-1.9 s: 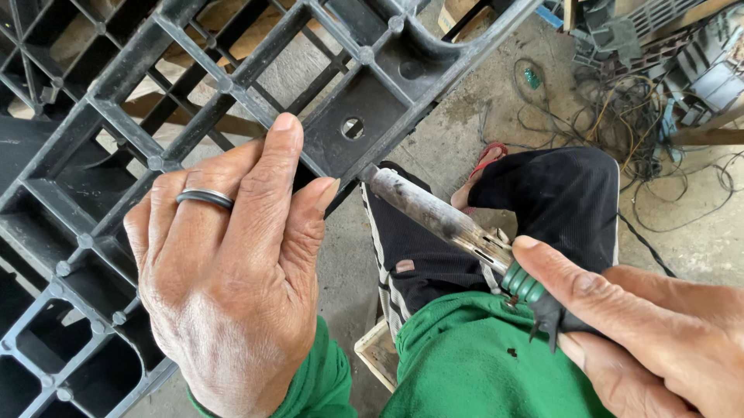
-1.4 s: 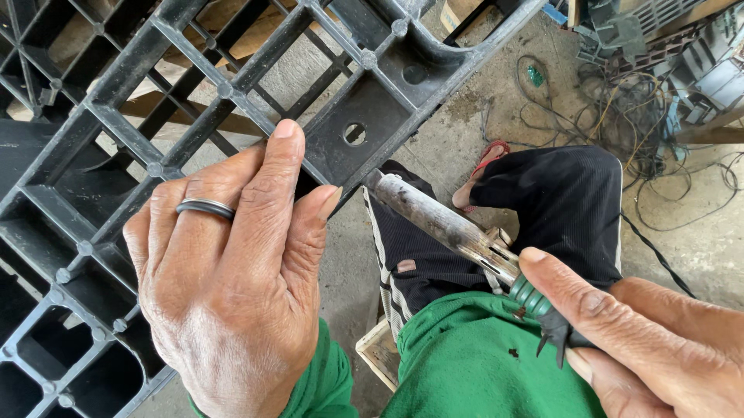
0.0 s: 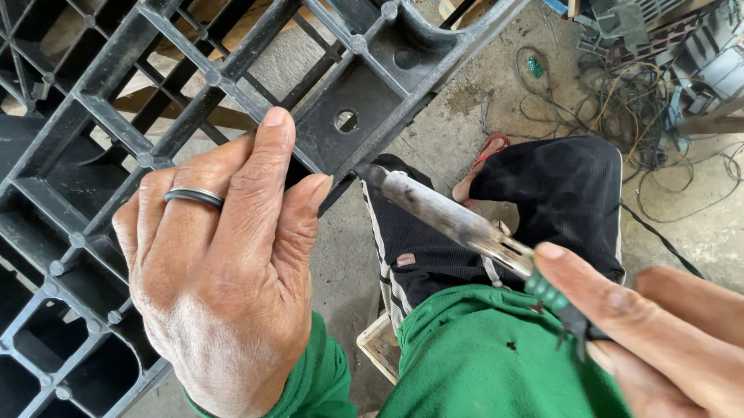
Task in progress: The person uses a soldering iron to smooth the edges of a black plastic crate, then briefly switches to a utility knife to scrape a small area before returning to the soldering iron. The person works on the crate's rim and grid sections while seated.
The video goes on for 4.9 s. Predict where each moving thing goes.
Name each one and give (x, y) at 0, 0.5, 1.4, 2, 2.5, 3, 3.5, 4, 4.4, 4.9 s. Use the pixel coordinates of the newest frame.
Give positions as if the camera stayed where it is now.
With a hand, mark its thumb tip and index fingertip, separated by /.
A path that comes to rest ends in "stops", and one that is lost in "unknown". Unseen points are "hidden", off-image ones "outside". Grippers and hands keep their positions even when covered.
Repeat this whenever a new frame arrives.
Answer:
soldering iron with green and black handle: (511, 253) (511, 259) (593, 169) (613, 161) (647, 163) (618, 171) (678, 155) (603, 197) (612, 167) (588, 199)
left hand: (334, 178)/(273, 112) (339, 176)/(279, 116) (331, 208)/(272, 167) (360, 260)/(344, 249) (369, 201)/(306, 192) (342, 207)/(303, 190) (367, 257)/(332, 249) (381, 172)/(374, 167) (389, 165)/(383, 160) (392, 165)/(383, 152)
right hand: (602, 333)/(569, 263) (591, 340)/(557, 261) (683, 228)/(640, 152) (703, 219)/(653, 141) (740, 229)/(698, 164) (703, 242)/(677, 173) outside/(735, 144) (717, 265)/(665, 191) (717, 222)/(681, 156) (687, 270)/(637, 196)

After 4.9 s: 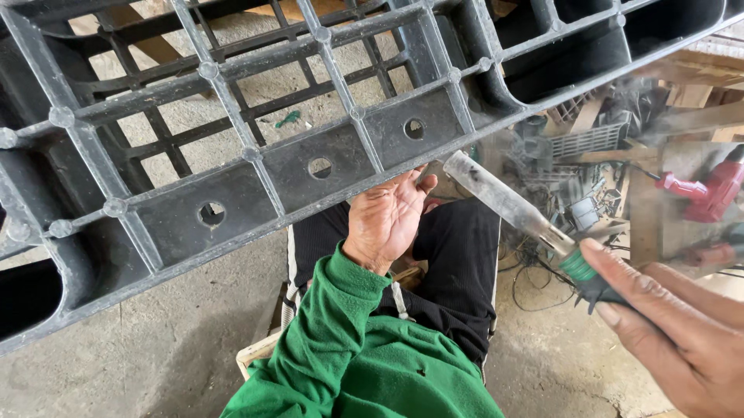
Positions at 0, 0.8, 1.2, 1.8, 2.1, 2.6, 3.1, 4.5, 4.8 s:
soldering iron with green and black handle: (558, 242) (567, 238) (575, 234) (580, 236) (581, 236) (584, 255) (558, 236) (540, 239) (527, 229)
left hand: (404, 166)/(400, 153) (385, 164)/(397, 155) (383, 166)/(398, 164) (381, 170)/(396, 156) (379, 170)/(396, 158) (372, 163)/(389, 146) (383, 168)/(394, 154) (307, 266)/(312, 236) (267, 157)/(226, 129)
right hand: (614, 310)/(598, 246) (622, 307)/(603, 237) (633, 303)/(614, 234) (637, 305)/(617, 235) (638, 305)/(620, 235) (637, 328)/(628, 266) (600, 305)/(598, 249) (585, 311)/(577, 252) (560, 295)/(557, 224)

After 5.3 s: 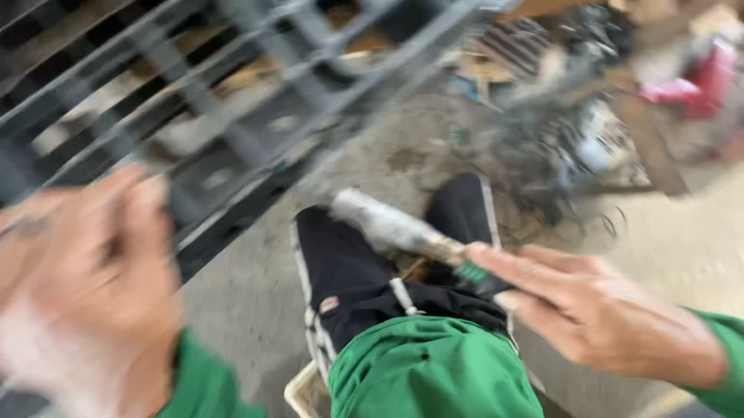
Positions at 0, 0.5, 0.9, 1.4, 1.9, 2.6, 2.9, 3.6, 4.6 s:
soldering iron with green and black handle: (445, 250) (538, 210) (733, 64) outside outside outside outside hidden hidden
flat black plastic strip: hidden hidden outside outside outside (555, 28) (551, 43) (553, 156) (310, 236)
blue-handled saw knife: hidden hidden outside outside outside outside outside (655, 123) (369, 256)
left hand: (174, 187)/(148, 168) (422, 142)/(418, 118) (591, 117)/(606, 91) outside outside (543, 45)/(536, 47) (539, 68)/(533, 65) (526, 181)/(531, 162) (307, 257)/(289, 230)
right hand: (507, 303)/(469, 242) (520, 249)/(513, 222) (670, 137)/(728, 92) (706, 165)/(738, 147) (728, 61)/outside outside outside (608, 159)/(607, 157) (393, 252)/(386, 256)

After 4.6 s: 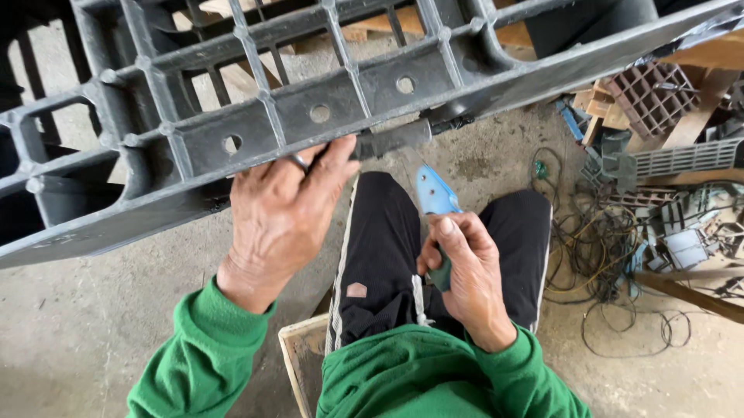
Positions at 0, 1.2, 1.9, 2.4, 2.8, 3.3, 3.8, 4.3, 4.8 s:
flat black plastic strip: (372, 144) (385, 134) (394, 136) (385, 137) (387, 137) (387, 136) (369, 176) (374, 249) (387, 257)
blue-handled saw knife: (434, 193) (480, 277) (476, 278) (489, 282) (486, 280) (522, 314) (474, 337) (391, 286) (395, 286)
left hand: (353, 177)/(349, 131) (359, 155)/(355, 138) (365, 158)/(361, 150) (356, 156)/(353, 147) (354, 154)/(349, 150) (361, 156)/(354, 153) (347, 189)/(342, 193) (368, 264)/(373, 265) (380, 266)/(383, 270)
right hand: (446, 225)/(434, 228) (480, 291)/(473, 289) (474, 293)/(466, 292) (488, 293)/(478, 290) (487, 292)/(478, 291) (526, 339)/(552, 293) (532, 340)/(545, 286) (454, 290)/(438, 262) (454, 294)/(435, 269)

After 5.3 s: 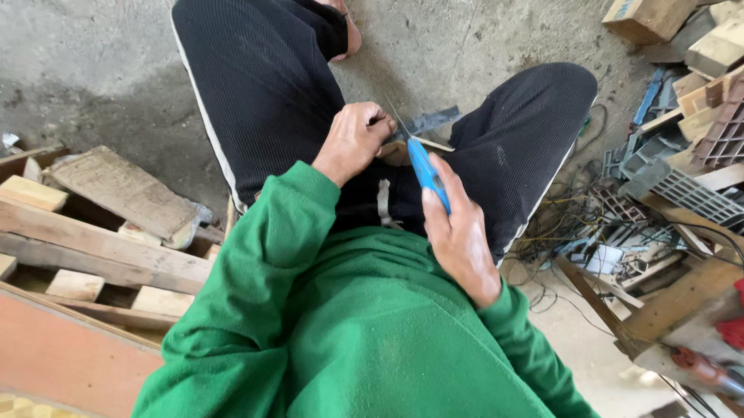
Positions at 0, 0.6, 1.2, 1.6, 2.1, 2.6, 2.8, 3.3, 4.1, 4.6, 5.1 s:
flat black plastic strip: (421, 123) (399, 123) (408, 118) (403, 113) (404, 113) (405, 112) (409, 114) (411, 113) (413, 111) (411, 117) (409, 116)
blue-handled saw knife: (422, 163) (454, 137) (431, 167) (427, 163) (423, 164) (418, 165) (416, 166) (412, 163) (406, 143) (411, 156) (397, 142)
left hand: (391, 133)/(388, 136) (375, 134)/(376, 130) (380, 127)/(354, 95) (383, 122)/(343, 99) (379, 126)/(341, 106) (383, 123)/(345, 102) (387, 124)/(347, 103) unknown
right hand: (430, 204)/(435, 172) (465, 173)/(470, 137) (445, 196)/(442, 161) (441, 189)/(437, 154) (445, 195)/(437, 160) (441, 199)/(430, 163) (437, 199)/(426, 162) (434, 199)/(423, 162) (429, 168)/(415, 138) (433, 187)/(419, 152) (417, 169)/(405, 138)

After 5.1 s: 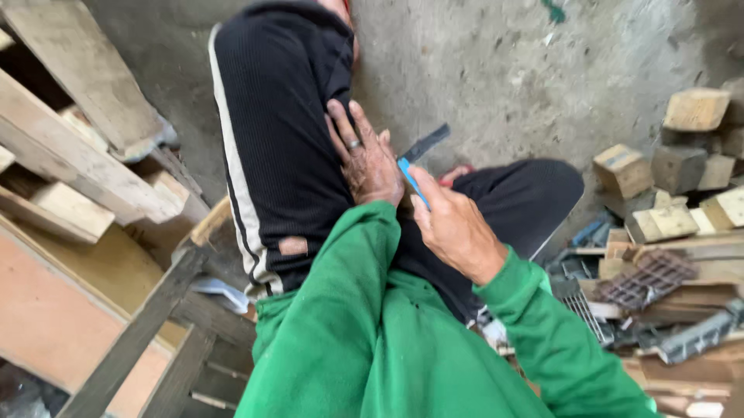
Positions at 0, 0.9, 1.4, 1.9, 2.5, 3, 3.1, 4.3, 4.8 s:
flat black plastic strip: (418, 149) (414, 151) (410, 157) (420, 145) (415, 162) (413, 155) (413, 158) (424, 134) (500, 122)
blue-handled saw knife: (408, 173) (404, 178) (403, 190) (400, 154) (420, 198) (438, 213) (439, 214) (448, 199) (559, 241)
left hand: (387, 135)/(352, 106) (380, 136)/(352, 105) (378, 134)/(348, 104) (379, 135)/(351, 107) (382, 135)/(351, 104) (385, 135)/(366, 106) (388, 138)/(373, 115) (420, 142)/(403, 142) (474, 134)/(465, 129)
right hand: (419, 207)/(417, 172) (413, 218)/(416, 184) (415, 235)/(419, 195) (413, 192)/(417, 161) (431, 230)/(427, 195) (454, 249)/(458, 215) (453, 250)/(457, 215) (454, 234)/(459, 199) (549, 272)/(573, 241)

